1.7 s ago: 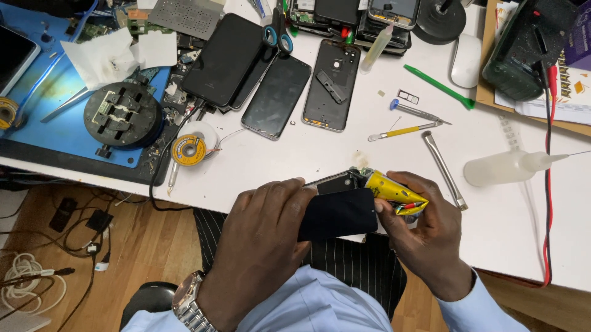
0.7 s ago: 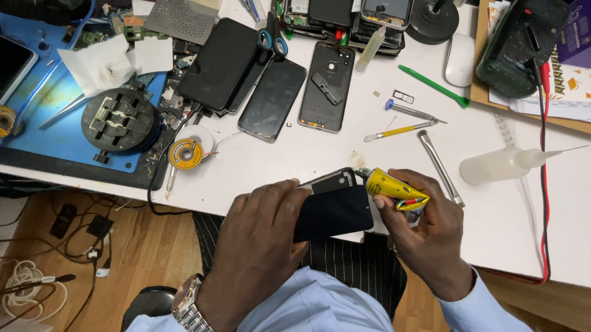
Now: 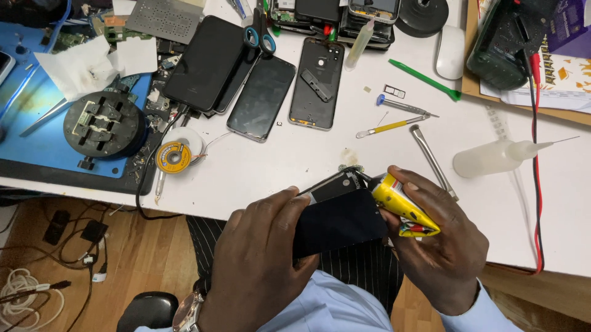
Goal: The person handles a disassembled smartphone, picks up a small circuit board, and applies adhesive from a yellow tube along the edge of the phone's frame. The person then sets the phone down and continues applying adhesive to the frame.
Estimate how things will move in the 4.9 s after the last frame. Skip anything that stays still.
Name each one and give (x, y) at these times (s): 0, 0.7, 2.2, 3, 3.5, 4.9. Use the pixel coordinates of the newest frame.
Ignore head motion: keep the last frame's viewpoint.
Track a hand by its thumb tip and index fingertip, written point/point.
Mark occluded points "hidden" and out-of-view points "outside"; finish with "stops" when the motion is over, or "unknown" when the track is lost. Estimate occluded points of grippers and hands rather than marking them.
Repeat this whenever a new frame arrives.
yellow adhesive tube: (403, 205) (397, 203) (411, 202) (397, 168) (434, 182) (389, 183)
black smartphone with loose screen: (323, 220) (324, 221) (327, 219) (356, 249) (354, 247) (353, 253)
left hand: (313, 245)/(305, 199) (308, 241)/(306, 199) (306, 238)/(307, 198) (349, 271)/(351, 224) (333, 248)/(351, 245) (335, 249)/(354, 248)
right hand: (384, 213)/(408, 190) (391, 207)/(396, 186) (389, 213)/(417, 190) (379, 186)/(401, 154) (422, 197)/(457, 161) (386, 194)/(410, 147)

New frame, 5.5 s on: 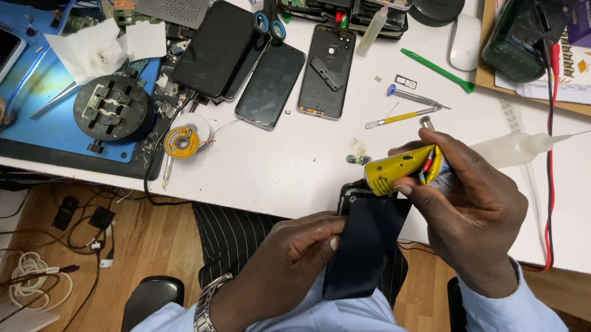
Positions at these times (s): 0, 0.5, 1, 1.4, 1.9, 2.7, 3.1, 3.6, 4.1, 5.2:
yellow adhesive tube: (401, 170) (409, 166) (403, 168) (409, 166) (409, 166) (412, 165) (415, 164) (417, 163) (419, 161) (430, 141)
right hand: (399, 183)/(424, 133) (405, 178)/(434, 128) (399, 179)/(429, 132) (406, 177)/(438, 129) (406, 178)/(435, 130) (410, 177)/(440, 129) (413, 174)/(446, 129) (414, 176)/(447, 128) (416, 173)/(449, 126) (427, 149)/(456, 110)

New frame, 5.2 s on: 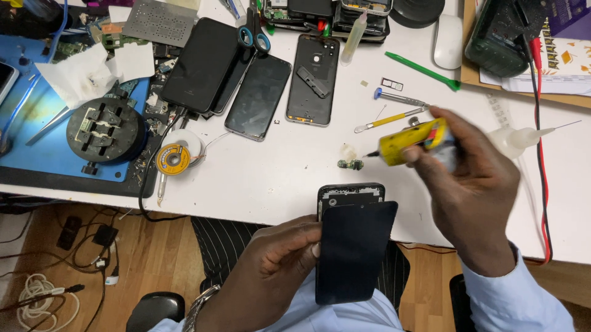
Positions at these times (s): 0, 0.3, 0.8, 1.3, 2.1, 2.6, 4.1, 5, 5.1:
yellow adhesive tube: (412, 143) (429, 163) (414, 168) (416, 167) (415, 167) (436, 164) (423, 165) stops
left hand: (327, 248)/(348, 238) (326, 243)/(344, 234) (326, 246)/(345, 235) (327, 246)/(345, 232) (324, 244)/(344, 233) (322, 242)/(341, 231) stops
right hand: (409, 151)/(434, 111) (432, 173)/(459, 123) (412, 177)/(439, 129) (413, 174)/(441, 130) (412, 177)/(440, 130) (437, 170)/(469, 127) (420, 171)/(451, 127) stops

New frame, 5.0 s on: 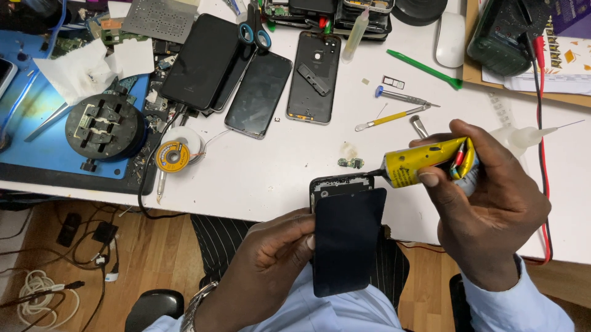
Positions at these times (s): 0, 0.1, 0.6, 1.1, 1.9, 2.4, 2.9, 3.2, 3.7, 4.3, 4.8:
yellow adhesive tube: (427, 162) (426, 162) (431, 162) (413, 179) (402, 178) (401, 178) (414, 177) (424, 174) (397, 160) (396, 151) (364, 181)
black smartphone with loose screen: (345, 236) (346, 236) (336, 221) (333, 218) (331, 220) (331, 217) (330, 212) (329, 214) (334, 226) (326, 220) (309, 225)
left hand: (323, 240)/(340, 227) (322, 241)/(341, 225) (314, 228)/(333, 218) (315, 232)/(329, 214) (312, 235)/(326, 215) (311, 232)/(325, 213) (309, 228)/(322, 214) (310, 227)/(324, 202) (306, 222)/(283, 159) (299, 206)/(321, 174) (298, 204)/(332, 180)
right hand: (424, 170)/(456, 124) (424, 168)/(457, 125) (430, 166)/(465, 133) (403, 194)/(435, 169) (392, 193)/(421, 168) (392, 189)/(417, 168) (403, 190)/(434, 170) (405, 191)/(454, 174) (370, 183)/(416, 152) (371, 174)/(414, 140) (349, 197)/(382, 173)

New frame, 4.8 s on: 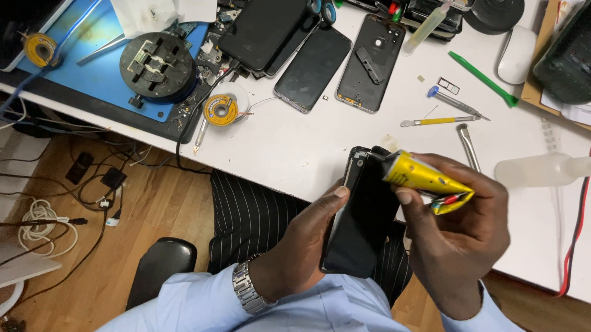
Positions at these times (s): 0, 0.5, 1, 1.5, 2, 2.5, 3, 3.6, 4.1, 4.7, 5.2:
yellow adhesive tube: (427, 179) (413, 179) (415, 181) (411, 184) (408, 187) (403, 189) (401, 192) (398, 194) (394, 197) (390, 202) (387, 204)
left hand: (351, 188)/(389, 171) (344, 186)/(382, 178) (342, 188)/(376, 182) (341, 187)/(378, 178) (341, 186)/(381, 181) (337, 186)/(376, 182) (336, 184)/(374, 182) (334, 182)/(373, 177) (332, 180)/(367, 175) (329, 178)/(365, 172) (329, 176)/(363, 169)
right hand: (406, 192)/(449, 175) (396, 192)/(428, 171) (397, 195)/(429, 169) (395, 196)/(424, 170) (393, 198)/(419, 175) (390, 202)/(414, 177) (387, 206)/(410, 181) (383, 210)/(408, 184) (383, 214)/(403, 188) (378, 218)/(399, 192) (377, 220)/(395, 193)

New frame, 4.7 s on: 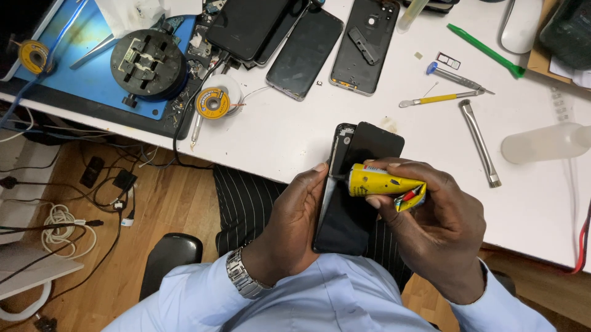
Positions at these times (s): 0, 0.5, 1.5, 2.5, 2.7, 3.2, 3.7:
yellow adhesive tube: (385, 184) (382, 187) (375, 195) (434, 170) (442, 147) (439, 140) (429, 137)
left hand: (324, 165)/(360, 156) (323, 163)/(359, 154) (323, 191)/(327, 163) (321, 163)/(354, 151) (325, 163)/(359, 152) (337, 173)/(374, 160) (320, 158)/(353, 146)
right hand: (374, 202)/(393, 174) (372, 204)/(389, 176) (367, 211)/(377, 185) (417, 189)/(441, 153) (436, 163)/(448, 131) (434, 156)/(446, 125) (425, 148)/(436, 121)

